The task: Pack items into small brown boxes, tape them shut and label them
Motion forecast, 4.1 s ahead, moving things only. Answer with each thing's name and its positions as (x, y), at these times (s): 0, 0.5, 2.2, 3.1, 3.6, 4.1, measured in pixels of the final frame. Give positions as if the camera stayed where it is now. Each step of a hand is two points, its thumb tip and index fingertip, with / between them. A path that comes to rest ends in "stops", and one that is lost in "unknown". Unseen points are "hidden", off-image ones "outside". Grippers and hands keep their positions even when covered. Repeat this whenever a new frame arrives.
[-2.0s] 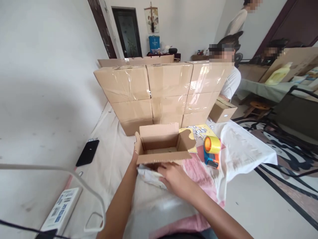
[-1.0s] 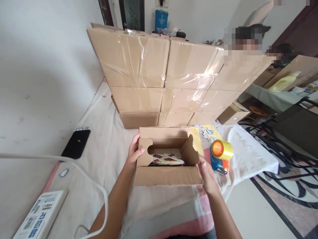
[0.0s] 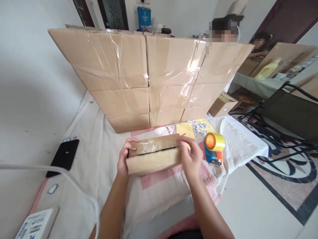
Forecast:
small brown cardboard box: (154, 154) (156, 156) (162, 153) stops
orange and blue tape dispenser with yellow tape: (214, 148) (215, 149) (230, 168) (203, 145) stops
strip of clear tape: hidden hidden (184, 198) (179, 183) (162, 144) (161, 149)
left hand: (125, 148)/(133, 152) (137, 153)/(139, 150) (143, 195)/(143, 199) (144, 162)/(140, 155) (151, 158)/(152, 143) (173, 162)/(179, 154)
right hand: (182, 146)/(180, 137) (212, 138)/(218, 135) (234, 160)/(221, 151) (215, 160)/(214, 163) (169, 130)/(176, 110) (212, 144)/(213, 141)

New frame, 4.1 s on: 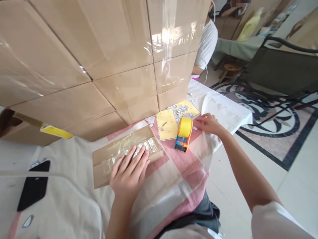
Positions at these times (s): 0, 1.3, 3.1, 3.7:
small brown cardboard box: (127, 156) (117, 158) (164, 155) (249, 113)
left hand: (147, 160)/(150, 151) (135, 164)/(140, 160) (150, 153)/(143, 129) (260, 118)/(235, 100)
right hand: (195, 126)/(197, 123) (151, 148)/(154, 135) (187, 177)/(215, 157) (246, 134)/(274, 128)

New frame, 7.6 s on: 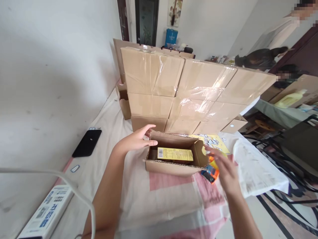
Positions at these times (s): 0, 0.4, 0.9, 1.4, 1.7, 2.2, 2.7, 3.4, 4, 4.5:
orange and blue tape dispenser with yellow tape: (211, 170) (211, 170) (211, 170) (207, 161) (210, 173) (230, 184) (222, 175) (214, 166) stops
small brown cardboard box: (174, 155) (173, 155) (175, 146) (171, 143) stops
strip of clear tape: hidden hidden hidden hidden hidden hidden (195, 187) (188, 167) (179, 146) (173, 137)
left hand: (159, 145)/(158, 128) (162, 134)/(164, 137) (180, 159)/(181, 142) (174, 152)/(180, 140) (204, 172)/(202, 172) (221, 201)/(215, 214) (174, 170)/(173, 173) (169, 167)/(160, 150) (157, 139)/(149, 125) (170, 153)/(171, 137)
right hand: (215, 155)/(205, 150) (198, 173)/(197, 152) (202, 154)/(207, 143) (206, 160)/(204, 157) (211, 173)/(206, 169) (248, 189)/(231, 193) unknown

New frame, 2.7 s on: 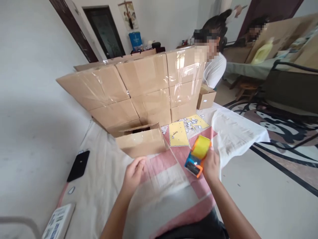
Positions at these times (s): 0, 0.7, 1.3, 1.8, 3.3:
strip of clear tape: (165, 167) (144, 153) (135, 139) (140, 133) (128, 137)
left hand: (143, 161)/(147, 164) (134, 159)/(129, 149) (121, 141)/(111, 131) (144, 148)/(142, 134) (131, 153)/(128, 139)

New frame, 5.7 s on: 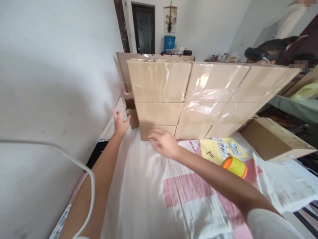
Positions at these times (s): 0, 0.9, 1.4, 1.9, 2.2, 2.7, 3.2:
small brown cardboard box: (131, 112) (82, 127) (142, 154) (195, 179) (185, 170) (196, 173) (199, 181)
blue and yellow snack bag: hidden hidden hidden (209, 167) (199, 177) stops
left hand: (129, 116)/(128, 109) (35, 141)/(40, 138) unknown

